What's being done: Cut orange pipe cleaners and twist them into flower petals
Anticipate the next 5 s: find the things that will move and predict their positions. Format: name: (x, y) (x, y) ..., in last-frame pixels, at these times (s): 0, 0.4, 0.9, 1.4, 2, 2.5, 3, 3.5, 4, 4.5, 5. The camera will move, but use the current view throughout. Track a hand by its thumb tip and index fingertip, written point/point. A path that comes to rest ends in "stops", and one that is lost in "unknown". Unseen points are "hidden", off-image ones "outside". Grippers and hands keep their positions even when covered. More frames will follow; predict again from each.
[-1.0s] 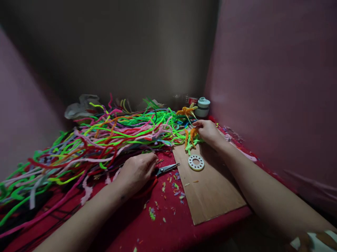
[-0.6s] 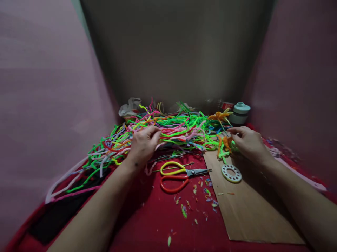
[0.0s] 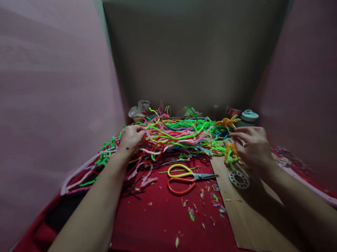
orange pipe cleaner: hidden hidden (157, 120) (192, 131) (213, 140) (220, 152) (225, 158) (213, 146) (212, 147) (207, 144) (188, 184)
left hand: (145, 131)/(145, 131) (150, 134)/(149, 136) (145, 129)/(147, 129) (172, 137)/(176, 137) (181, 151)/(181, 156) (193, 177)/(192, 181) (192, 184)/(191, 187) (181, 159)/(179, 164) (177, 166)/(173, 169) (176, 161)/(169, 164) (209, 161)/(206, 168)
right hand: (233, 137)/(228, 137) (189, 150)/(180, 150) (173, 153)/(164, 144) (198, 121)/(193, 123) (231, 125)/(232, 128) (232, 127)/(232, 129) (235, 130)/(233, 130) (239, 131)/(237, 126) (237, 130)/(235, 125) (232, 128)/(235, 126) (213, 148)/(211, 145)

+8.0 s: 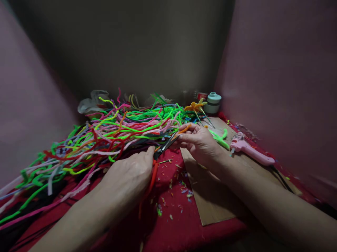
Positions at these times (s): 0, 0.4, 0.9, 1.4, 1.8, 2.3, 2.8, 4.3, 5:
scissors with red and yellow handles: (157, 154) (157, 154) (157, 154) (146, 140) (147, 140) (151, 144) (144, 138) (156, 153) (156, 153)
orange pipe cleaner: (157, 150) (157, 150) (156, 150) (156, 153) (144, 167) (139, 175) (138, 169) (147, 172) (144, 174)
left hand: (143, 166)/(153, 149) (141, 165)/(152, 151) (138, 165)/(149, 153) (158, 154)/(157, 145) (161, 156)/(160, 139) (159, 160)/(160, 144) (160, 154)/(158, 137) (148, 161)/(163, 149) (146, 163)/(162, 150)
right hand: (176, 135)/(182, 130) (177, 138)/(183, 131) (177, 140)/(184, 132) (175, 139)/(180, 132) (171, 148)/(175, 143) (168, 156)/(169, 160) (169, 156)/(167, 154) (178, 147)/(176, 145) (177, 147)/(178, 148)

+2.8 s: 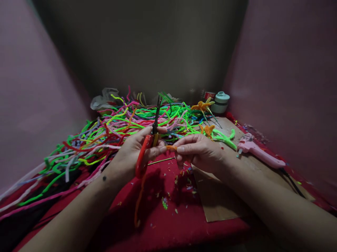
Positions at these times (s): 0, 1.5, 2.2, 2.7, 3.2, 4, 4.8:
scissors with red and yellow handles: (153, 133) (164, 148) (164, 149) (164, 149) (151, 135) (160, 138) (154, 138)
orange pipe cleaner: (147, 162) (155, 166) (153, 167) (153, 168) (158, 145) (154, 155) (164, 151)
left hand: (168, 150)/(166, 133) (156, 156)/(171, 145) (154, 158)/(170, 146) (155, 157)/(167, 147) (158, 148)/(160, 140) (176, 153)/(171, 135) (169, 154)/(163, 142)
right hand: (177, 151)/(174, 149) (186, 143)/(184, 141) (185, 143)/(186, 144) (184, 143)/(188, 143) (185, 140)/(185, 138) (180, 146)/(175, 152) (175, 152)/(176, 153)

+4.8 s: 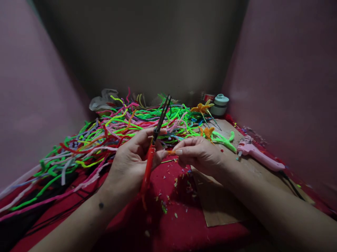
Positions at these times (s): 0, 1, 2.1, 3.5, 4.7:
scissors with red and yellow handles: (154, 141) (135, 131) (161, 148) (164, 147) (153, 137)
orange pipe cleaner: (164, 153) (157, 148) (154, 174) (154, 175) (161, 149)
left hand: (170, 157)/(163, 145) (148, 136)/(141, 114) (149, 156)/(160, 139) (150, 157)/(163, 142) (166, 154)/(164, 139)
right hand: (175, 154)/(176, 156) (180, 141)/(182, 145) (185, 139)/(186, 143) (187, 139)/(192, 143) (183, 145)/(187, 151)

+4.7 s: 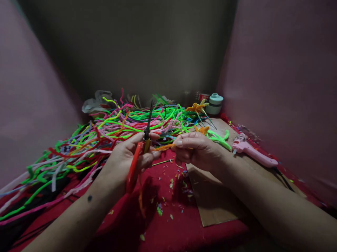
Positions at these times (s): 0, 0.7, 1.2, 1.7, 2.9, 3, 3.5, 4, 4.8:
scissors with red and yellow handles: (145, 139) (135, 134) hidden hidden (151, 144) (150, 144) (151, 143) (149, 141) (157, 149)
orange pipe cleaner: (154, 150) (151, 151) (148, 147) (142, 145) (113, 210) (114, 209) (116, 209) (125, 202) (161, 161)
left hand: (159, 155)/(158, 139) (153, 146)/(149, 144) unknown
right hand: (176, 146)/(180, 152) (168, 156)/(167, 162) (166, 157)/(169, 167) (167, 153)/(168, 159) (168, 155)/(170, 159) (168, 157)/(168, 158) (168, 153)/(168, 156) (171, 152)/(169, 153) (179, 138)/(176, 139)

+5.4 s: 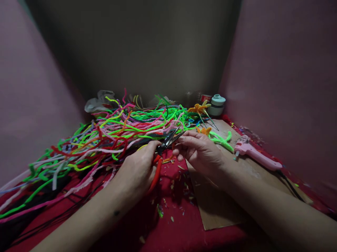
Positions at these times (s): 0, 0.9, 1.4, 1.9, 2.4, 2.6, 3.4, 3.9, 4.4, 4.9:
scissors with red and yellow handles: (160, 150) (160, 151) (150, 141) (144, 141) (144, 142) (143, 141) (143, 140) (150, 144) stops
orange pipe cleaner: (163, 162) (163, 161) (149, 169) (155, 153) (156, 156) (156, 155) (155, 156) (147, 169) (131, 187) (134, 189)
left hand: (157, 159)/(163, 147) (158, 159)/(163, 152) (167, 156)/(165, 144) (161, 156)/(155, 148) (159, 158)/(155, 147) (159, 160)/(152, 152) (159, 159)/(154, 145) (165, 163)/(163, 147) (166, 165)/(168, 146) (166, 164)/(166, 147)
right hand: (179, 140)/(180, 140) (179, 140)/(180, 140) (177, 146)/(177, 146) (169, 162)/(174, 166) (166, 162)/(165, 168) (165, 160)/(162, 161) (165, 160)/(170, 168) (165, 162)/(170, 168) (166, 164)/(167, 165) (165, 161)/(167, 165)

